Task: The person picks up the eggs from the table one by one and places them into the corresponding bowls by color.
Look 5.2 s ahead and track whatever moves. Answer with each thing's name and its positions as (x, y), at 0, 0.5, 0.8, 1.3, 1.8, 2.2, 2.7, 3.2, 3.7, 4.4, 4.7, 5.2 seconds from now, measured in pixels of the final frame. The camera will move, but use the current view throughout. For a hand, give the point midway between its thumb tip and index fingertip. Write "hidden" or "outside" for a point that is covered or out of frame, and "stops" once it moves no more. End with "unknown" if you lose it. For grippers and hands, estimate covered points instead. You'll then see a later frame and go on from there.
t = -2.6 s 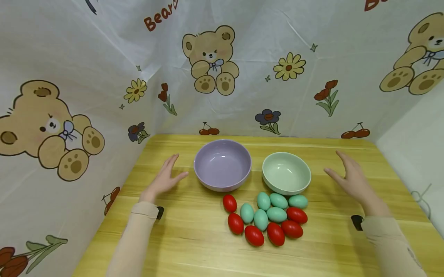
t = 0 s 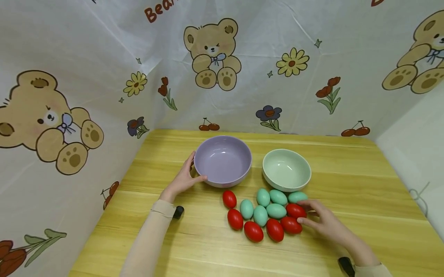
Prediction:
red egg: (296, 211) (296, 210) (296, 210) (297, 213) (301, 200) (291, 173) (260, 160) (237, 155) (222, 157) (221, 169) (221, 171) (223, 167)
right hand: (302, 213) (301, 212) (300, 213) (300, 215) (306, 201) (296, 175) (266, 160) (241, 154) (225, 157) (223, 170) (223, 170) (223, 160)

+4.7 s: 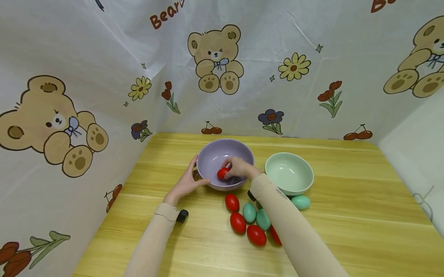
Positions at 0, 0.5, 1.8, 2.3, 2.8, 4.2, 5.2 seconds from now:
right hand: (226, 173) (226, 163) (237, 178) (252, 193) (274, 210) (297, 228) (297, 227)

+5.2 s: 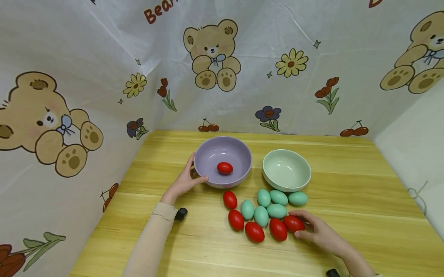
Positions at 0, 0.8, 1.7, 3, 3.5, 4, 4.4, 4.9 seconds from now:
red egg: (293, 224) (294, 217) (267, 186) (224, 164) (217, 170) (216, 177) stops
right hand: (295, 224) (296, 217) (269, 187) (225, 164) (218, 172) (218, 179) (219, 180) (217, 176)

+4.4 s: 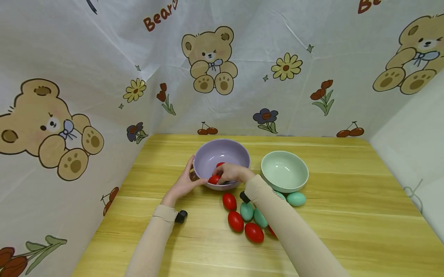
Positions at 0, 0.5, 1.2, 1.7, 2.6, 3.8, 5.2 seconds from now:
red egg: (214, 179) (216, 179) (221, 173) stops
right hand: (218, 182) (216, 177) (222, 172) (228, 171) (254, 196) (284, 223) (278, 235)

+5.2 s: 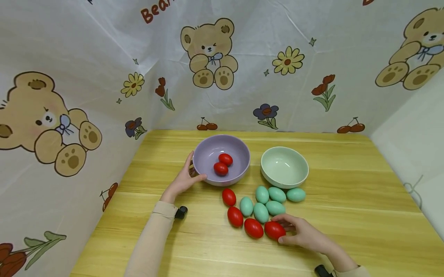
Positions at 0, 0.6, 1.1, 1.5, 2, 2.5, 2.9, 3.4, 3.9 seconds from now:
red egg: (275, 230) (276, 224) (272, 201) (265, 186) (255, 169) (247, 158) (230, 158) (216, 169) (215, 175)
right hand: (277, 232) (279, 226) (275, 202) (269, 187) (259, 169) (250, 159) (233, 158) (220, 169) (218, 177)

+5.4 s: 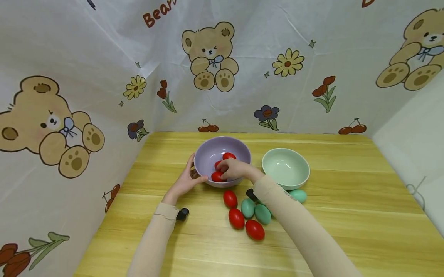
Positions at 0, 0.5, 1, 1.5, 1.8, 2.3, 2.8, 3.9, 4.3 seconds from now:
right hand: (221, 174) (224, 171) (232, 184) (245, 199) (249, 207) (250, 217) (252, 228) (252, 235) (252, 235)

